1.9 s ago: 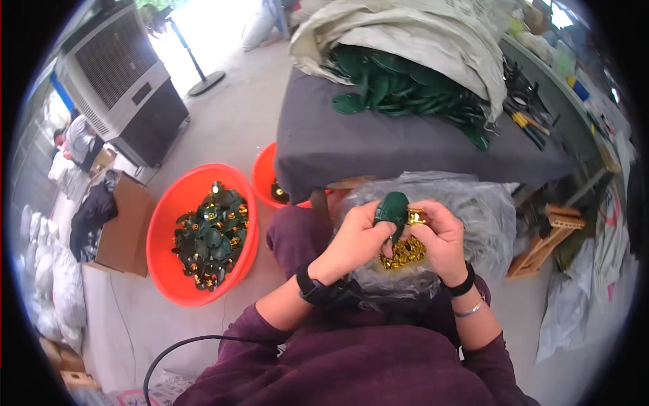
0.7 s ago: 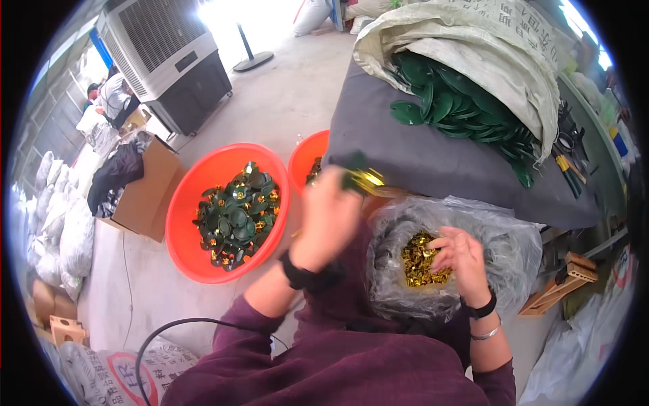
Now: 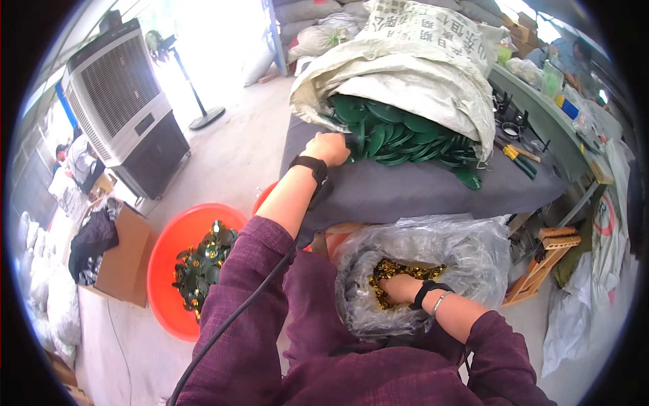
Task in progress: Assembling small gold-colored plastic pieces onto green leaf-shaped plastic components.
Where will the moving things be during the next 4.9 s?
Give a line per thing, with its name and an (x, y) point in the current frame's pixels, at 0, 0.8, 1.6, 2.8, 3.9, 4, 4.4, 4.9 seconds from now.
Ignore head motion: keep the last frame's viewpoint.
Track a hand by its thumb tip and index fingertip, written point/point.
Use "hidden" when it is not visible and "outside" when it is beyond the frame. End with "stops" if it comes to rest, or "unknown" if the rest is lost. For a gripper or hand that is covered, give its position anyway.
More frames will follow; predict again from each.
green plastic disc: (350, 146) (339, 155) (377, 238) (385, 262) hidden hidden hidden hidden
green plastic disc: hidden hidden (357, 144) (357, 144) (356, 145) (359, 151) (351, 187) (384, 251)
left hand: (343, 148)/(339, 142) (335, 168)/(335, 165) (370, 250)/(370, 239) (376, 288)/(381, 274) (349, 158)/(347, 145) (346, 162)/(347, 157) (349, 198)/(350, 193) (385, 260)/(392, 251)
right hand: (392, 293)/(386, 283) (388, 278)/(387, 278) (383, 279)/(382, 253) (388, 277)/(390, 273) (397, 302)/(394, 292) (399, 302)/(399, 295) (398, 269)/(394, 262) (407, 256)/(400, 249)

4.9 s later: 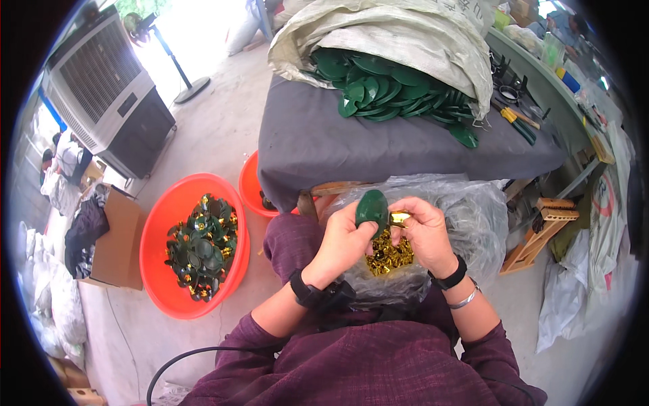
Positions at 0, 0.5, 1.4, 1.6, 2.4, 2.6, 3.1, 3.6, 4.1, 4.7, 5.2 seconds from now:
green plastic disc: (348, 105) (348, 105) (348, 105) (340, 95) (329, 120) (329, 130) (375, 214) (380, 217) (246, 197) hidden hidden
small gold plastic cap: hidden hidden hidden hidden hidden hidden (394, 224) (391, 229) (259, 206) hidden hidden
green plastic disc: hidden hidden hidden hidden hidden hidden hidden hidden hidden (348, 98) (334, 115)
left hand: (374, 222)/(381, 212) (386, 236)/(380, 226) (298, 127)/(292, 107) (341, 106)/(331, 92) (335, 126)/(335, 121) (337, 135)/(340, 130) (374, 227)/(379, 219) (378, 244)/(373, 234) (247, 217)/(249, 199) (354, 101)/(338, 94) (342, 120)/(329, 111)
right hand: (398, 218)/(390, 210) (400, 218)/(392, 216) (394, 261)/(385, 252) (396, 264)/(390, 259) (404, 264)/(404, 260) (404, 254)/(400, 246) (392, 224)/(389, 215) (394, 225)/(387, 224) (388, 241)/(386, 238) (401, 260)/(398, 257) (397, 244)/(393, 239)

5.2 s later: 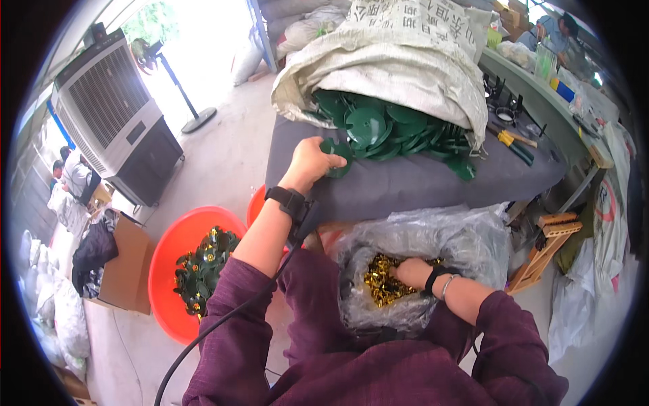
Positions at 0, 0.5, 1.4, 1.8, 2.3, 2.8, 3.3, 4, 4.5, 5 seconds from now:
green plastic disc: (336, 157) (331, 166) (358, 247) (360, 259) (365, 265) (372, 264) (372, 267) (373, 269) hidden hidden
small gold plastic cap: hidden hidden hidden hidden (390, 269) (391, 266) (389, 271) (377, 277) hidden hidden
left hand: (343, 163)/(331, 153) (336, 172)/(329, 164) (364, 254)/(364, 243) (365, 265)/(366, 255) (369, 271)/(370, 262) (372, 273)/(375, 262) (371, 276)/(373, 265) (368, 287)/(367, 276) (237, 206)/(225, 178) (364, 138)/(349, 136)
right hand: (401, 276)/(397, 272) (413, 259)/(412, 259) (413, 288)/(416, 280) (412, 290)/(410, 289) (390, 284)/(388, 273) (388, 275)/(386, 258) (386, 281)/(384, 263) (383, 271)/(378, 274) (396, 287)/(390, 274) (406, 276)/(405, 276)

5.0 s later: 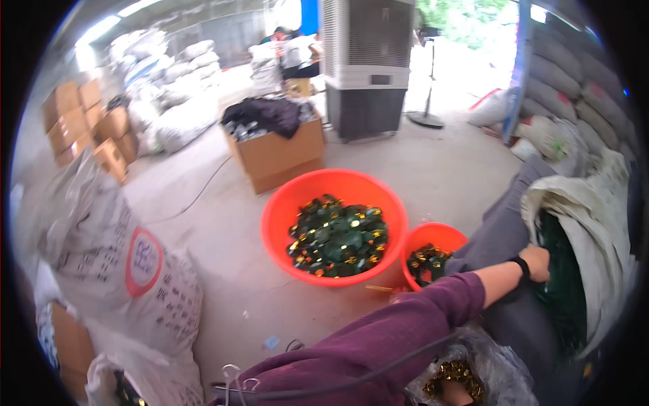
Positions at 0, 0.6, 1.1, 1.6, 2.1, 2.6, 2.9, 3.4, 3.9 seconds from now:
green plastic disc: hidden hidden (542, 289) (497, 343) (482, 363) (478, 367) (476, 372) (480, 340) hidden
small gold plastic cap: hidden hidden hidden (477, 377) (478, 376) (477, 378) (472, 383) (482, 350) hidden
left hand: (545, 281)/(539, 267) (540, 300)/(538, 280) (533, 297)/(534, 288) (489, 349)/(497, 346) (471, 371)/(474, 367) (464, 376)/(468, 370) (456, 382)/(464, 377) (470, 345)/(475, 339) (509, 240)/(512, 220)
right hand: (444, 389)/(443, 387) (448, 380)/(449, 374) (439, 403)/(447, 390) (470, 383)/(478, 374) (472, 381)/(481, 371) (469, 383)/(482, 372) (464, 383)/(471, 378) (490, 374)/(476, 371) (440, 394)/(449, 378)

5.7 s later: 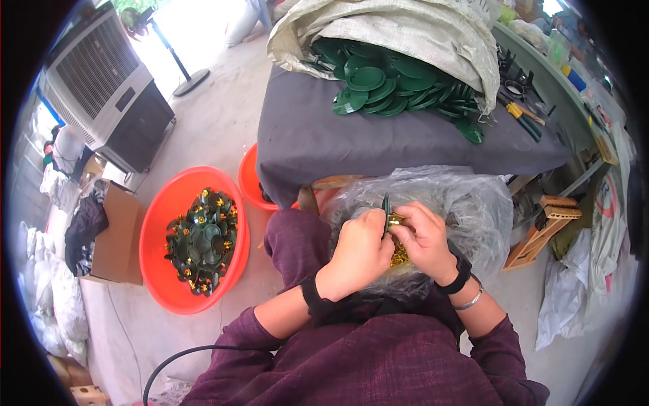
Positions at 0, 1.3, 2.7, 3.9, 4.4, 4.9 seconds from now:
green plastic disc: hidden (351, 101) (386, 204) hidden hidden hidden
green plastic disc: hidden hidden (364, 128) (364, 128) (365, 125) (337, 133)
left hand: (384, 234)/(382, 224) (351, 109)/(337, 95) (387, 223)/(393, 211) (229, 175)/(218, 152) (360, 144)/(359, 129) (334, 146)/(331, 142)
right hand: (395, 228)/(397, 215) (397, 262)/(389, 249) (403, 223)/(403, 202) (401, 262)/(392, 246) (401, 257)/(398, 254) (406, 261)/(405, 256)

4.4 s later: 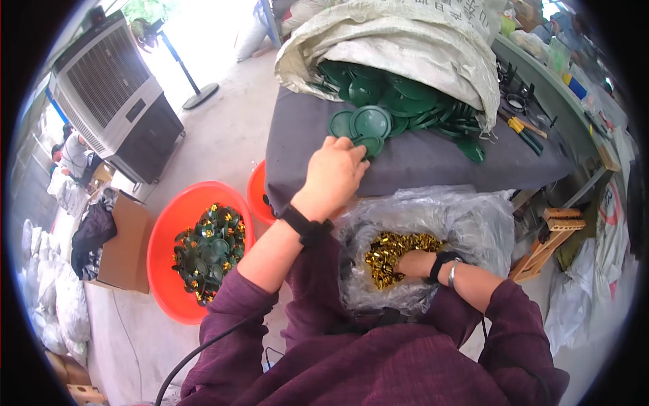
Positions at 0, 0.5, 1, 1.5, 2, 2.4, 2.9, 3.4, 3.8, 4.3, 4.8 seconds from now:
green plastic disc: (367, 146) (340, 155) (373, 231) (382, 246) (386, 244) (208, 207) hidden hidden hidden hidden hidden
small gold plastic cap: hidden hidden (395, 241) (393, 250) (390, 258) (220, 214) hidden hidden hidden hidden hidden
green plastic disc: (370, 122) (370, 122) (370, 122) (370, 122) (370, 122) (370, 122) (374, 123) (355, 115) (357, 180) (374, 232) (369, 236)
small gold plastic cap: hidden hidden hidden hidden hidden hidden hidden hidden (396, 253) (388, 242) (392, 242)
left hand: (362, 165)/(361, 150) (337, 168)/(334, 164) (373, 243)/(373, 239) (380, 256)/(379, 246) (376, 269)/(374, 262) (210, 215)/(201, 189) (375, 144)/(368, 119) (364, 121)/(360, 111) (355, 188)/(355, 190) (379, 245)/(376, 242) (372, 253)/(373, 248)
right hand: (404, 272)/(402, 269) (410, 276)/(408, 271) (394, 254)/(389, 235) (391, 258)/(391, 241) (385, 267)/(388, 262) (405, 271)/(400, 259) (403, 276)/(399, 270) (406, 276)/(400, 273) (400, 256)/(391, 254) (389, 250)/(387, 240) (389, 251)/(389, 236)

